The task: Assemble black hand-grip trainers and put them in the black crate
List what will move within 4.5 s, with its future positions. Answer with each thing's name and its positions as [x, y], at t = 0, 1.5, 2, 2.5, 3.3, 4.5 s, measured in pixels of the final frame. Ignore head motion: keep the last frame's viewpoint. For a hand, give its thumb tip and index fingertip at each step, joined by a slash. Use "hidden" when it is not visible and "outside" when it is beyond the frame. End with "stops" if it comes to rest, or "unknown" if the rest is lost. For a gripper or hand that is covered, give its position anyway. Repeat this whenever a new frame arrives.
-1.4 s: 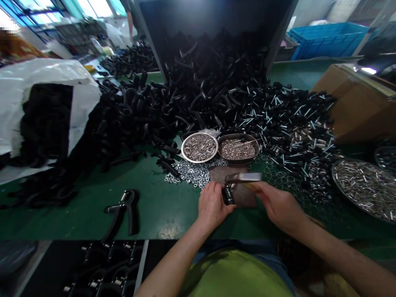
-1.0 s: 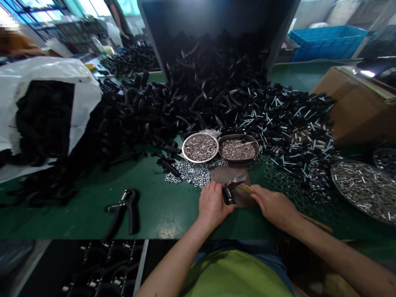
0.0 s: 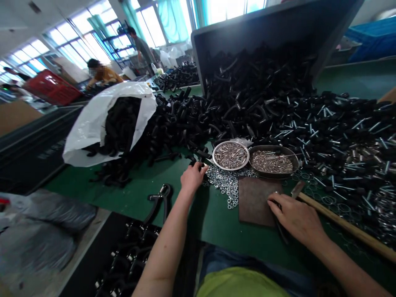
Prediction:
wooden-handled hammer: [340, 221] [340, 221] [340, 221] [340, 221] hidden [358, 231]
black grip handle with spring: [280, 224] [265, 221] [267, 228] [266, 227] [261, 218] [263, 222]
black hooked grip handle: [198, 167] [246, 208] [244, 217] [253, 206] [244, 211] [246, 207]
left hand: [206, 166]/[201, 166] [265, 228]/[253, 188] [265, 236]/[249, 200] [267, 221]/[258, 191] [226, 155]/[225, 155] [257, 203]/[254, 206]
right hand: [272, 202]/[270, 201] [259, 206]/[253, 215] [257, 213]/[262, 222] [259, 203]/[265, 208] [237, 153]/[235, 152] [316, 213]/[324, 210]

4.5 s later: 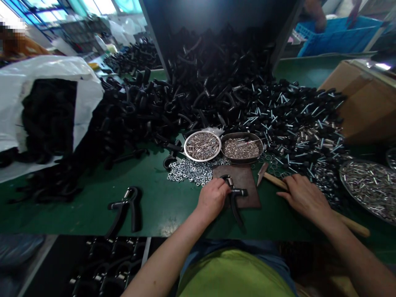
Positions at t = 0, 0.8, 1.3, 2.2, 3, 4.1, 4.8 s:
wooden-handled hammer: [304, 197] [280, 206] [318, 199] [302, 189] [302, 189] [302, 189] [309, 198]
black grip handle with spring: [235, 205] [236, 206] [218, 191] [219, 197] stops
black hooked grip handle: [220, 195] [218, 195] [228, 194] [235, 200] stops
left hand: [229, 189]/[227, 192] [224, 199]/[222, 183] [227, 194]/[228, 186] [238, 155]/[238, 154] [240, 149]/[238, 147] [228, 166]/[223, 169] [233, 188]/[228, 188]
right hand: [277, 188]/[282, 185] [259, 203]/[248, 188] [285, 187]/[282, 178] [256, 145]/[253, 142] [250, 159]/[248, 158] [229, 174]/[230, 174] [284, 187]/[285, 182]

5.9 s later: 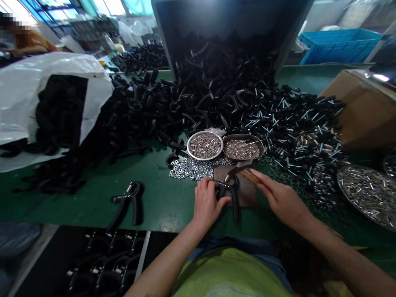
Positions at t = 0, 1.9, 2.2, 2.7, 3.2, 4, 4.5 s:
wooden-handled hammer: [275, 193] hidden [296, 188] [313, 198] stops
black grip handle with spring: [220, 196] [118, 203] stops
black hooked grip handle: [236, 200] [135, 194] stops
black plastic grip handle: hidden hidden [205, 110] [193, 120] [182, 185] [200, 182] [219, 200]
small metal spring: hidden hidden hidden hidden [300, 138] [254, 182] [236, 187]
left hand: [228, 196]/[219, 187] [176, 143]/[174, 141] [207, 120]/[211, 117] [194, 120]/[195, 118] [192, 183]/[190, 182] [215, 183]/[213, 179] [232, 196]/[232, 192]

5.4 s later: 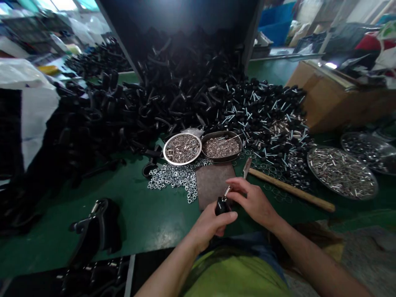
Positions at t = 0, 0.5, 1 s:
black plastic grip handle: [221, 210] [212, 213] [217, 215]
small metal spring: [227, 192] [217, 188] [223, 188]
left hand: [235, 210]/[229, 212] [220, 197]/[220, 204] [215, 190]/[227, 205]
right hand: [232, 191]/[229, 185] [275, 199]/[272, 198] [227, 205]/[220, 193]

